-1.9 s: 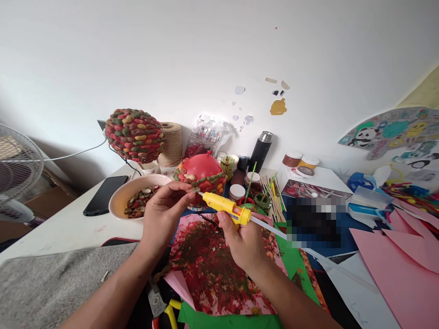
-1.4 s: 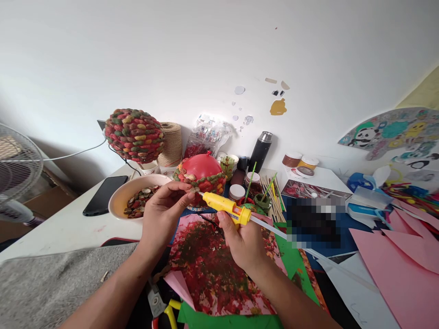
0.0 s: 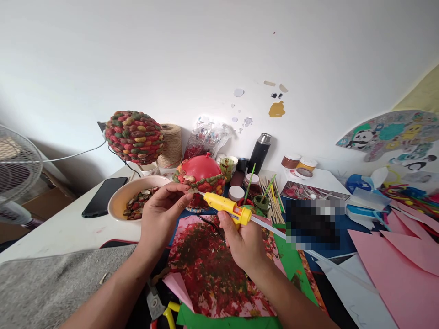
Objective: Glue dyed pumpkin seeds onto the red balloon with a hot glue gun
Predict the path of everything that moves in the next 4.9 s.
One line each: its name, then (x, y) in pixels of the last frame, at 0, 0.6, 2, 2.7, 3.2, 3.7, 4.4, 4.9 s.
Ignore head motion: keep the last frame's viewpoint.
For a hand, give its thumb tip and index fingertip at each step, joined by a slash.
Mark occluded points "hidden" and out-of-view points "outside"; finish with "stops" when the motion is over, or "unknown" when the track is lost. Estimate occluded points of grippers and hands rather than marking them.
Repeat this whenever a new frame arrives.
yellow hot glue gun: (227, 207) (232, 202) (232, 200) (236, 198) (233, 199) (229, 202) (225, 205) (222, 207)
dyed pumpkin seed: (193, 189) (162, 177) (201, 177) (203, 174) (206, 172) (202, 169) (203, 173) (201, 173)
left hand: (193, 194)/(187, 189) (166, 179)/(155, 177) (200, 175)/(201, 178) (201, 171)/(199, 173) (204, 170)/(204, 172) (198, 170)/(200, 171) (198, 173)/(200, 175) (197, 173)/(199, 176)
right hand: (221, 211)/(217, 226) (226, 207)/(221, 219) (228, 204)/(223, 215) (232, 203)/(224, 211) (229, 205)/(222, 212) (226, 207)/(223, 217) (221, 210)/(219, 220) (218, 212)/(214, 219)

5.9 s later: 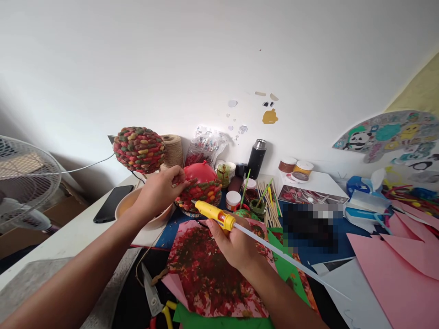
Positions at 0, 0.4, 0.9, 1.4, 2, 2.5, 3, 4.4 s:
yellow hot glue gun: (216, 212) (216, 213) (218, 212) (218, 214) (216, 221) (214, 228) (204, 235) (215, 212)
left hand: (186, 182)/(180, 184) (166, 192)/(153, 196) (165, 255)/(160, 264) (192, 252)/(184, 269) (185, 254)/(192, 261) (138, 179)/(144, 183) (148, 196)/(149, 198) (208, 222)/(201, 222)

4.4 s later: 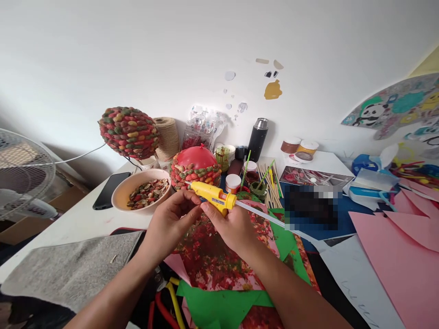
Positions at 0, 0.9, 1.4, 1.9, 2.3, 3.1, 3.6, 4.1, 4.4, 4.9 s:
yellow hot glue gun: (213, 195) (221, 192) (224, 186) (228, 184) (232, 185) (224, 191) (217, 197) stops
olive green pumpkin seed: (200, 205) (203, 201) (201, 200) (203, 205) (211, 219) (183, 188) (182, 183) (185, 185) stops
left hand: (205, 205)/(198, 205) (204, 202)/(201, 197) (200, 200)/(200, 197) (203, 205)/(205, 204) (210, 219)/(211, 217) (180, 186)/(184, 186) (183, 185)/(181, 181) (185, 187)/(184, 183) stops
right hand: (203, 202)/(209, 214) (207, 196)/(211, 210) (223, 187)/(211, 203) (224, 184)/(210, 194) (227, 183)/(213, 193) (217, 194)/(207, 200) (208, 201)/(204, 210) (210, 202)/(206, 208) (209, 201)/(211, 217) (209, 202)/(212, 218)

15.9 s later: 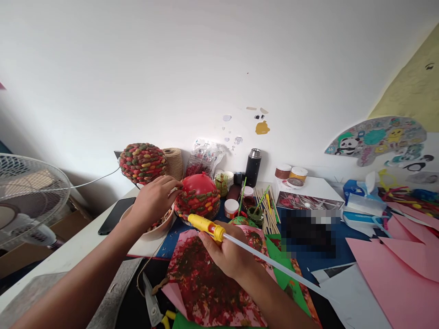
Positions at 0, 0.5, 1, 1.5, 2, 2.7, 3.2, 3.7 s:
yellow hot glue gun: (206, 226) (203, 230) (201, 232) (200, 234) stops
left hand: (180, 189)/(183, 189) (181, 189)/(185, 190) (175, 190)/(177, 189) (179, 197)/(179, 197) (177, 198)/(174, 202) (151, 207)/(142, 213) unknown
right hand: (201, 230)/(206, 242) (198, 234)/(208, 246) (196, 237)/(206, 247) (196, 238)/(206, 249) (192, 242)/(196, 243) (192, 243)/(197, 244) (191, 244)/(203, 250) (192, 243)/(201, 249)

